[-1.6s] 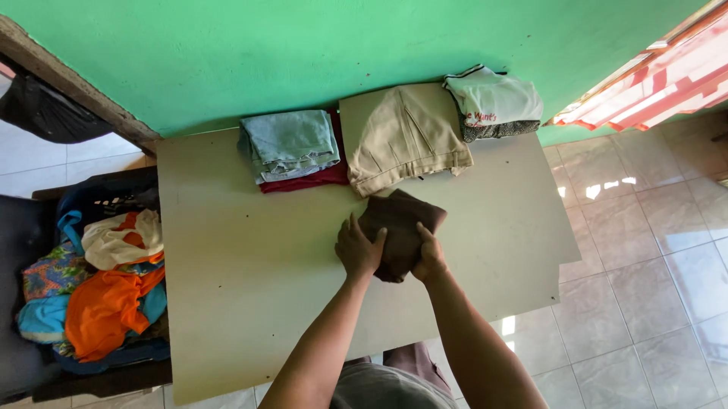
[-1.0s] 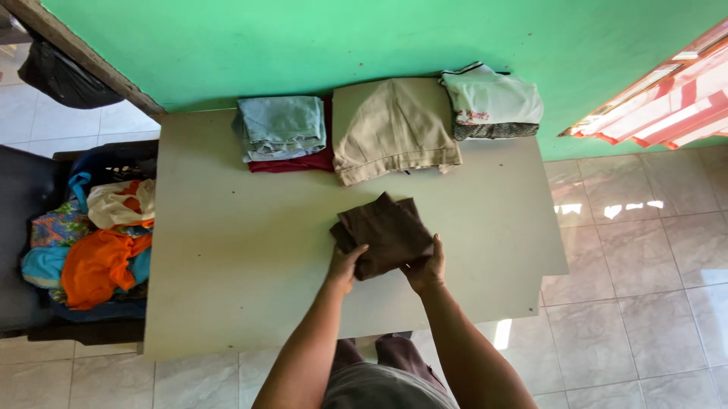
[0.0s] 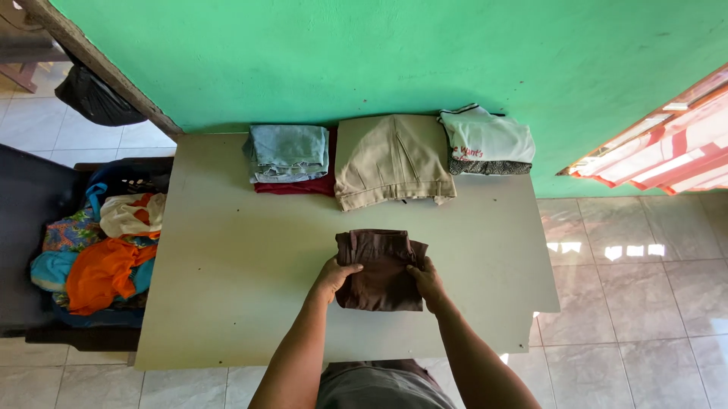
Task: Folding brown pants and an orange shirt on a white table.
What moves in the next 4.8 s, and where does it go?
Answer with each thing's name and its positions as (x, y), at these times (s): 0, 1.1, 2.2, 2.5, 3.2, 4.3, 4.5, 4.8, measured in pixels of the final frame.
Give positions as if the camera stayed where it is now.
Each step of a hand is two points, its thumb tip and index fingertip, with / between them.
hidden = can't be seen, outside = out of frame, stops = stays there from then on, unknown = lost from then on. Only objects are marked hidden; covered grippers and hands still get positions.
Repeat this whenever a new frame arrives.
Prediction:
folded brown pants: (380, 269) (404, 128) stops
orange and white shirt: (108, 264) (108, 264) (108, 264) (108, 264) (108, 264) (108, 264) (108, 264) (124, 242)
left hand: (363, 266)/(355, 256) (381, 126)/(358, 116) (390, 183)/(373, 160) (347, 216)/(332, 198) (184, 292)/(178, 279) (103, 263)/(103, 252) (106, 260)/(109, 250) (120, 256)/(122, 243)
right hand: (407, 266)/(413, 257) (434, 126)/(446, 111) (400, 174)/(409, 153) (355, 216)/(358, 196) (197, 288)/(195, 270) (101, 269)/(106, 257) (109, 264)/(114, 251) (122, 254)/(129, 234)

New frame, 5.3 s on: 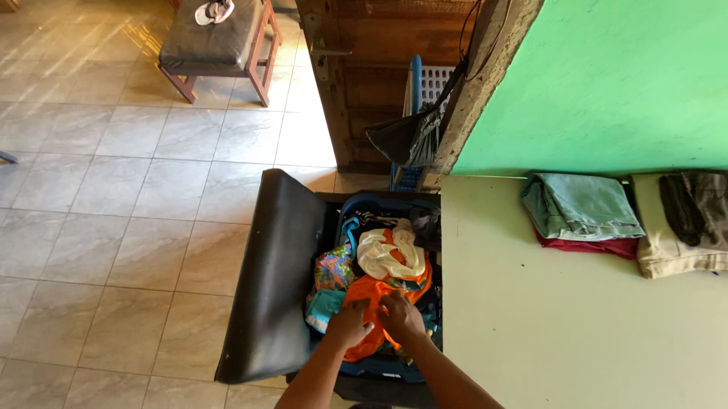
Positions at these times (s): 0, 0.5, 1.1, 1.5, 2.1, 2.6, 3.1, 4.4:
orange and white shirt: (374, 300) (384, 297) (426, 320) (515, 345) (629, 329) (698, 357) (680, 354) outside
left hand: (373, 326)/(367, 300) (368, 316)/(374, 297) (418, 284)/(428, 261) (522, 366)/(494, 277) (553, 342)/(575, 322) (603, 353)/(604, 336) (570, 327)/(572, 313) outside
right hand: (379, 311)/(382, 305) (387, 310)/(386, 307) (432, 323)/(434, 296) (542, 326)/(517, 291) (709, 314)/(669, 286) outside outside outside

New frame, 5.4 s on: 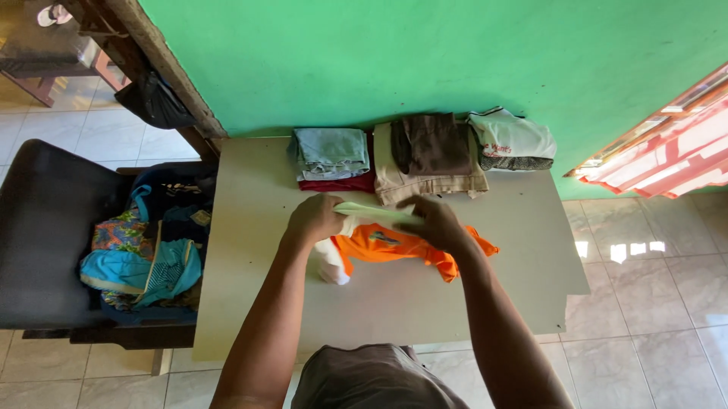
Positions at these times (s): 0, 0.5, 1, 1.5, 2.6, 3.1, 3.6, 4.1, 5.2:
orange and white shirt: (389, 241) (378, 258) (350, 248) (351, 244) (406, 246) (430, 244) (433, 252) (433, 254) (405, 241)
left hand: (350, 216)/(345, 213) (343, 245)/(346, 249) (304, 254)/(284, 238) (424, 269)/(418, 245) (523, 270)/(519, 264) (531, 257)/(519, 236) (394, 240)/(383, 229) (353, 219)/(338, 205) (318, 213)/(298, 207)
right hand: (406, 212)/(408, 199) (410, 196)/(403, 190) (394, 227)/(395, 211) (459, 242)/(476, 217) (512, 202)/(509, 201) (527, 203)/(529, 197) (460, 222)/(461, 215) (392, 213)/(402, 202) (370, 193)/(368, 190)

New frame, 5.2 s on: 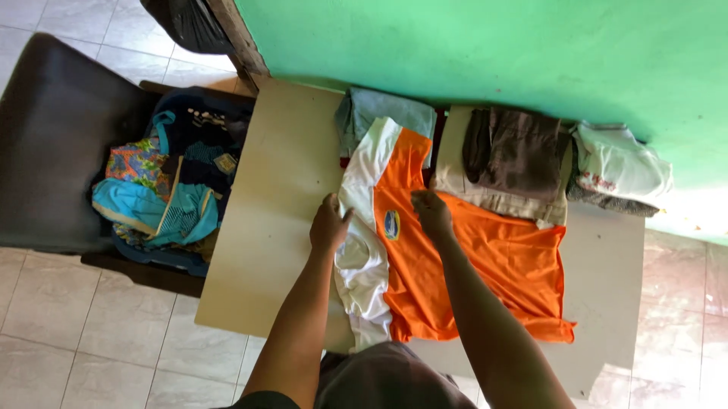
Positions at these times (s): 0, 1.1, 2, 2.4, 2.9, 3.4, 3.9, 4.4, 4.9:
orange and white shirt: (438, 261) (453, 259) (412, 286) (411, 286) (407, 284) (406, 278) (409, 283) (413, 288) (409, 290)
left hand: (352, 207)/(331, 192) (351, 294)/(336, 292) (315, 231)/(295, 226) (355, 181)/(343, 175) (356, 171)/(359, 168) (358, 174)/(358, 170) (361, 195)/(363, 165) (332, 280)/(333, 258) (373, 262)/(355, 259)
right hand: (416, 199)/(414, 193) (449, 340)/(448, 333) (403, 260)/(401, 258) (408, 187)/(417, 181) (397, 179)/(400, 181) (395, 190)/(398, 188) (390, 211)/(398, 212) (379, 279)/(376, 274) (415, 261)/(413, 257)

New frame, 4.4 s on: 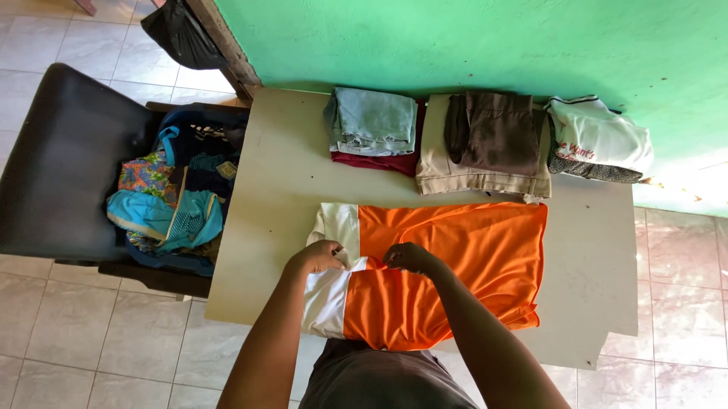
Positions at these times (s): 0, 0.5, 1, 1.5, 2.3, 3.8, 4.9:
left hand: (344, 268)/(343, 249) (382, 247)/(365, 247) (441, 213)/(438, 199) (447, 216)/(449, 211) (377, 268)/(375, 246) (336, 281)/(334, 256) (328, 270)/(324, 258)
right hand: (389, 265)/(386, 262) (422, 244)/(420, 241) (532, 219)/(549, 211) (546, 218)/(545, 220) (457, 249)/(461, 241) (351, 284)/(353, 270) (355, 274)/(349, 265)

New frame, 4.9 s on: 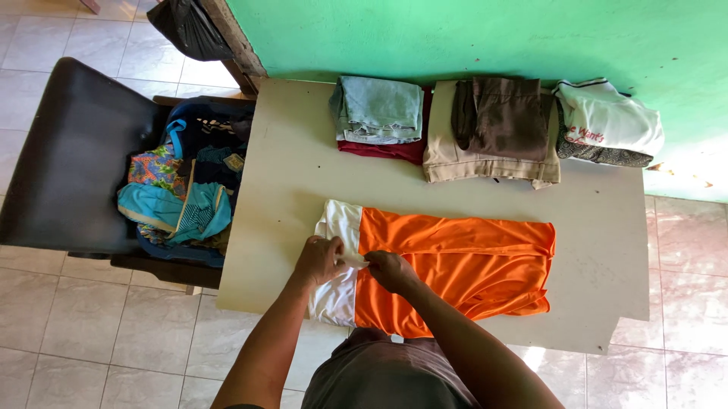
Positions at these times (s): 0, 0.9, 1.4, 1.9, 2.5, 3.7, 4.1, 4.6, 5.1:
orange and white shirt: (430, 265) (429, 264) (427, 266) (422, 264) (430, 263) (423, 249) (422, 235) (416, 237) (424, 249)
left hand: (343, 263)/(339, 251) (391, 258)/(390, 245) (447, 254)/(444, 236) (515, 270)/(512, 254) (461, 242)/(459, 232) (346, 176)/(345, 177) (365, 186)/(371, 168) (454, 293)/(457, 272) (465, 305)/(463, 298)
right hand: (371, 267)/(365, 259) (413, 253)/(416, 238) (501, 249)/(508, 245) (531, 240)/(545, 233) (534, 230)/(547, 216) (454, 197)/(456, 192) (457, 208)/(462, 193) (522, 282)/(540, 264) (543, 324)/(548, 315)

